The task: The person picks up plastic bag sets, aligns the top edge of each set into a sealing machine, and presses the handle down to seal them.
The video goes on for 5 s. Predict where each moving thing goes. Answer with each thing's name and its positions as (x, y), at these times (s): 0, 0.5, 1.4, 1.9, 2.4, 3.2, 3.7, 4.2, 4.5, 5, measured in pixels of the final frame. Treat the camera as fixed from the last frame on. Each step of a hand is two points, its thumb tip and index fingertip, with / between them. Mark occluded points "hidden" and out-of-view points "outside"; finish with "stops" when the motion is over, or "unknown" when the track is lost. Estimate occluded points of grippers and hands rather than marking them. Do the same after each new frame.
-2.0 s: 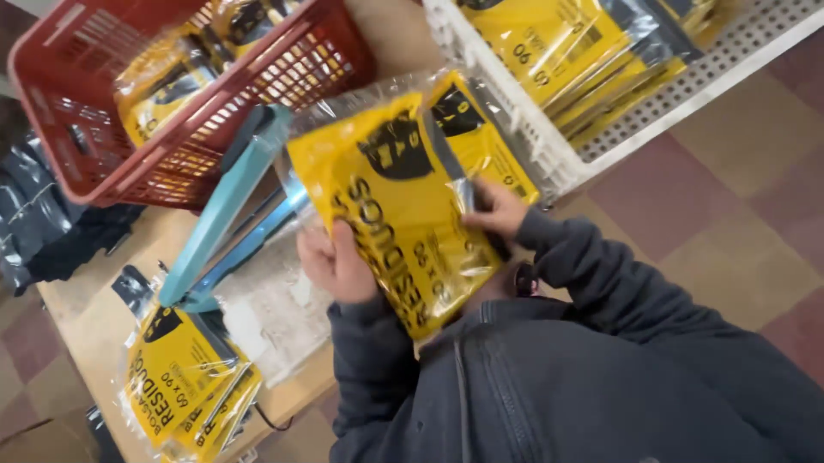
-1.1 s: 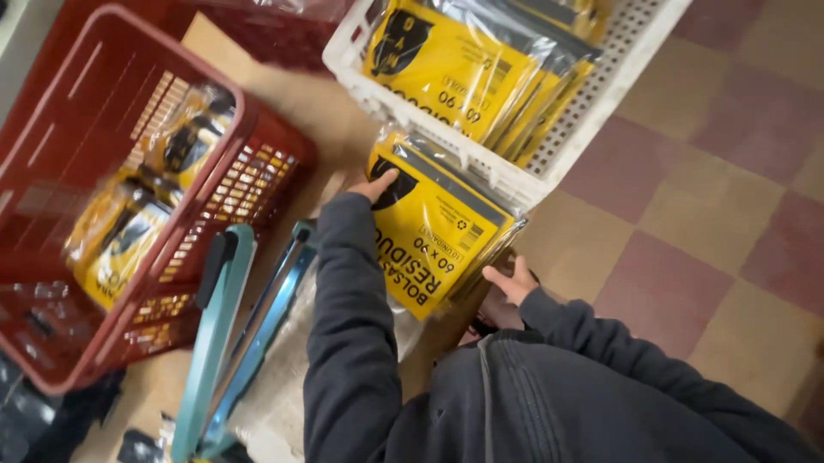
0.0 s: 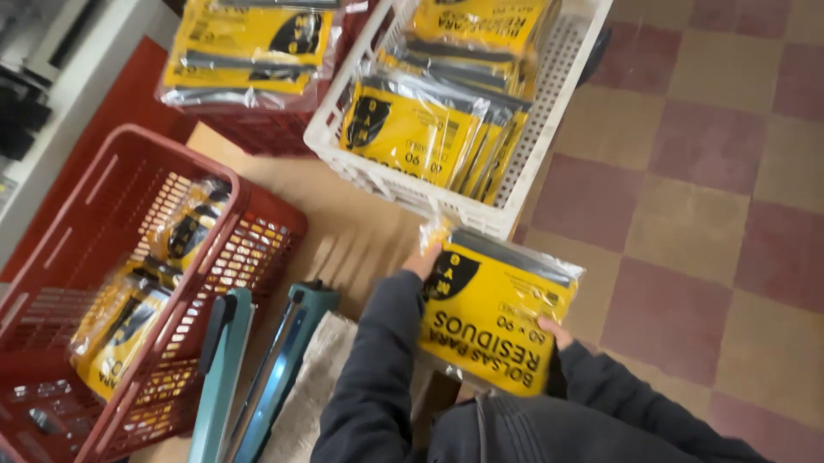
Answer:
stack of yellow trash bag packs: (496, 309) (651, 303) (523, 23) hidden hidden hidden hidden hidden hidden hidden
teal heat sealer with handle: (221, 379) (221, 379) (221, 379) (221, 379) (221, 379) (221, 379) (221, 379) (221, 379) (221, 379) (302, 376)
yellow trash bag pack: outside outside outside outside outside outside outside (399, 430) (402, 411) (398, 416)
left hand: (444, 246)/(425, 250) (537, 228)/(545, 235) outside (373, 442)/(363, 443) outside outside outside (335, 422)/(344, 424) (332, 413)/(338, 415) (323, 418)/(336, 420)
right hand: (537, 319)/(522, 321) (723, 330)/(705, 313) (537, 19)/(543, 24) unknown

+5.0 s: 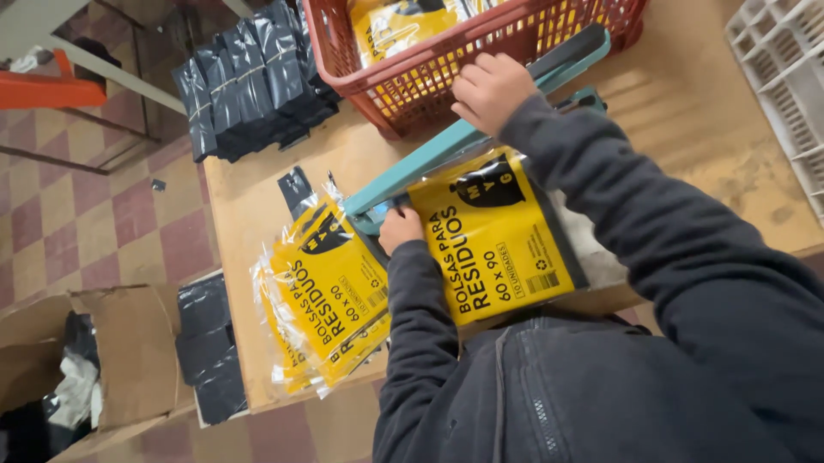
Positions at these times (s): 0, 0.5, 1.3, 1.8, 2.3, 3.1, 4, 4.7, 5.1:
teal heat sealer with handle: (476, 129) (472, 152) (509, 156) (505, 146) (478, 117) (497, 103) (497, 103) (500, 122) (499, 143)
yellow trash bag pack: (500, 238) (488, 239) (502, 234) (502, 234) (502, 234) (576, 191) (724, 150) stops
yellow trash bag pack: (332, 277) (332, 277) (354, 263) (351, 261) (303, 280) (405, 272) (515, 247) (520, 228) (518, 231)
left hand: (403, 206)/(405, 218) (399, 210)/(404, 229) (291, 279)/(287, 290) (290, 269)/(291, 279) (240, 279)/(245, 301) (342, 288)/(342, 300) (440, 222)/(432, 231) (431, 203)/(433, 215) (427, 205)/(432, 222)
right hand: (451, 97)/(466, 91) (477, 129)/(501, 117) (521, 135)/(544, 115) (511, 129)/(533, 109) (486, 86)/(501, 83) (621, 173)/(632, 161) (548, 161)/(550, 156) (511, 92)/(517, 101) (517, 93)/(540, 89)

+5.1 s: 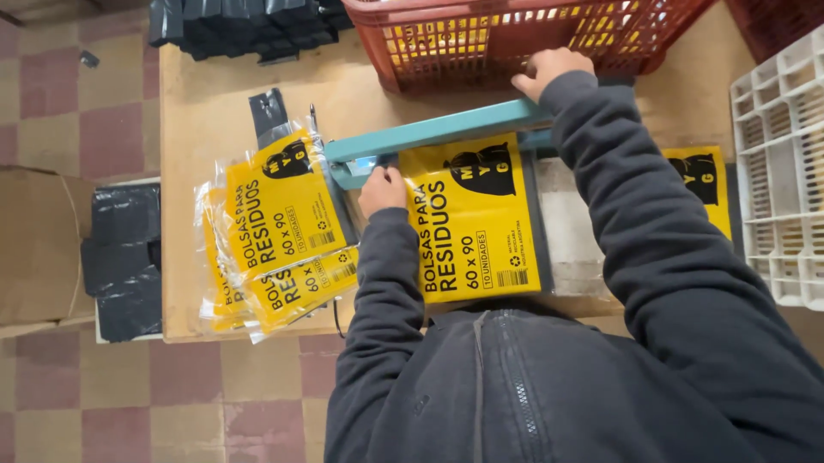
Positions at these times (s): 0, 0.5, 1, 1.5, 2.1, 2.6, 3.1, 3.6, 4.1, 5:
teal heat sealer with handle: (479, 125) (503, 134) (506, 133) (507, 130) (503, 86) stops
yellow trash bag pack: (474, 219) (488, 227) (488, 227) (488, 227) (486, 216) (520, 193) (706, 207) stops
yellow trash bag pack: (286, 206) (286, 206) (290, 199) (291, 197) (281, 198) (254, 193) (388, 164) (493, 217) stops
left hand: (389, 169)/(390, 188) (330, 180)/(334, 192) (230, 199)/(225, 212) (210, 183)/(214, 193) (210, 197)/(206, 202) (171, 188)/(170, 199) (276, 186)/(280, 195) (408, 189)/(404, 197) (411, 160)/(406, 171) (420, 167)/(412, 178)
right hand: (510, 75)/(533, 79) (534, 90)/(554, 92) (546, 89)/(569, 108) (549, 83)/(568, 80) (524, 196)/(548, 195) (559, 188)/(584, 184) (560, 180)/(574, 146) (532, 183)/(538, 172) (543, 124)/(549, 125) (549, 126)/(564, 128)

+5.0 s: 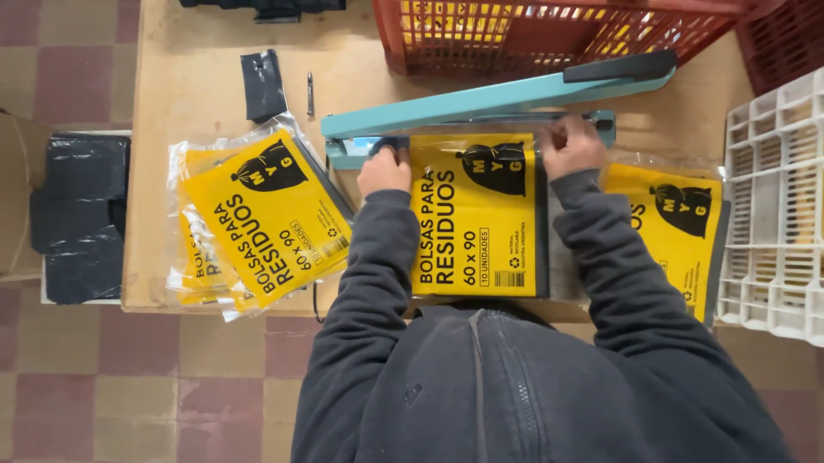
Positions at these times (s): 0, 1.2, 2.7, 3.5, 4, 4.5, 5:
teal heat sealer with handle: (496, 96) (480, 128) (528, 83) (528, 83) (528, 83) (528, 83) (524, 101)
yellow trash bag pack: (476, 216) (473, 223) (505, 225) (648, 202) (723, 224) stops
yellow trash bag pack: (268, 216) (268, 216) (279, 215) (535, 244) (501, 224) (503, 219) (505, 214)
left hand: (405, 152)/(394, 163) (398, 149)/(390, 156) (207, 200)/(205, 211) (383, 227)/(369, 235) (418, 188)/(410, 195) (412, 157)/(408, 163) (415, 154)/(410, 163)
right hand: (540, 128)/(556, 131) (514, 108)/(534, 102) (541, 170)/(546, 160) (693, 193)/(718, 207) (542, 182)/(545, 168) (549, 127)/(559, 127) (558, 59)/(569, 76)

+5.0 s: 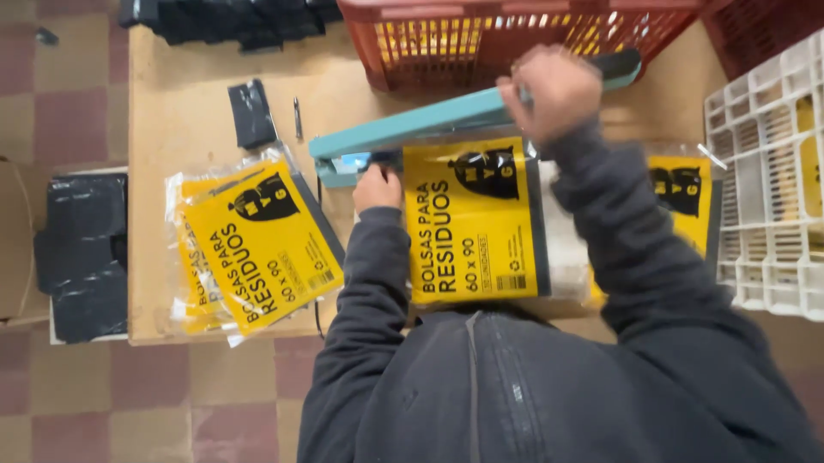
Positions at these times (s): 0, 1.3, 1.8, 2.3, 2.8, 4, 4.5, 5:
teal heat sealer with handle: (474, 111) (489, 153) (475, 139) (487, 115) (487, 115) (487, 115) (483, 125) (459, 146)
yellow trash bag pack: (474, 221) (483, 241) (483, 241) (487, 224) (574, 214) (682, 217) stops
yellow trash bag pack: (261, 244) (275, 240) (251, 244) (257, 283) (389, 265) (472, 235) (476, 233) (467, 240)
left hand: (389, 169)/(385, 178) (211, 234)/(214, 251) (178, 244)/(183, 252) (155, 307)/(178, 329) (283, 304)/(290, 319) (400, 172)/(391, 180) (403, 163)/(399, 177) (399, 167)/(395, 185)
right hand: (504, 70)/(517, 85) (546, 111)/(566, 120) (526, 90)/(538, 86) (524, 195)/(555, 196) (619, 211)/(623, 200) (535, 151)/(539, 152) (518, 62)/(538, 68) (527, 110)/(536, 110)

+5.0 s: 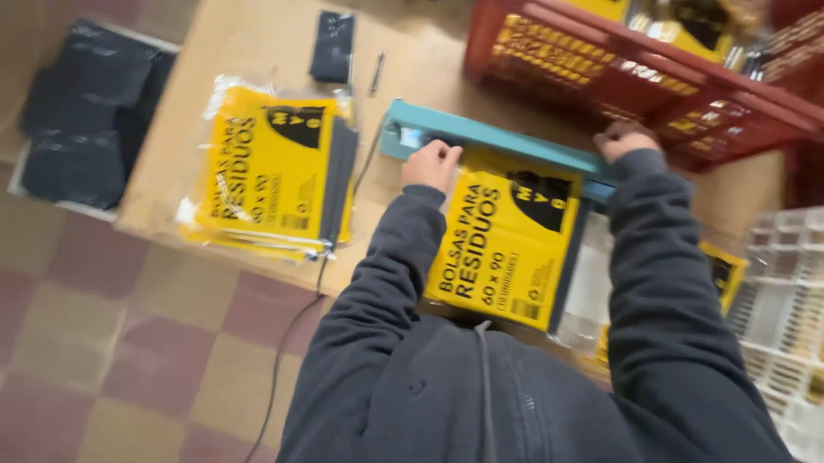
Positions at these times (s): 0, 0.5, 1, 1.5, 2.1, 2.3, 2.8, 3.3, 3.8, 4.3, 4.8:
teal heat sealer with handle: (515, 148) (539, 164) (546, 152) (586, 113) (586, 113) (586, 113) (586, 113) (586, 113) (576, 125) (531, 144) (550, 161)
yellow trash bag pack: (505, 242) (519, 242) (519, 242) (519, 242) (582, 238) (659, 251) (725, 271) stops
yellow trash bag pack: (277, 167) (289, 174) (282, 166) (252, 162) (404, 168) (513, 206) (498, 228) (505, 225) (515, 225) (510, 233) (524, 251)
left hand: (457, 148)/(446, 164) (219, 149)/(202, 160) (222, 138)/(214, 154) (185, 127)/(180, 148) (300, 135)/(293, 191) (455, 191)/(444, 194) (450, 198)/(444, 210) (456, 148)/(449, 150) (461, 145)/(452, 156) (457, 148)/(450, 163) (309, 153)/(293, 151)
right hand: (594, 136)/(601, 139) (615, 151)/(619, 156) (613, 126)/(619, 129) (596, 172)/(600, 179) (617, 247)/(628, 246) (688, 249)/(717, 257) (558, 207)/(567, 198) (579, 167)/(593, 173) (621, 87)/(634, 109) (602, 125)/(618, 129) (614, 142)/(629, 158)

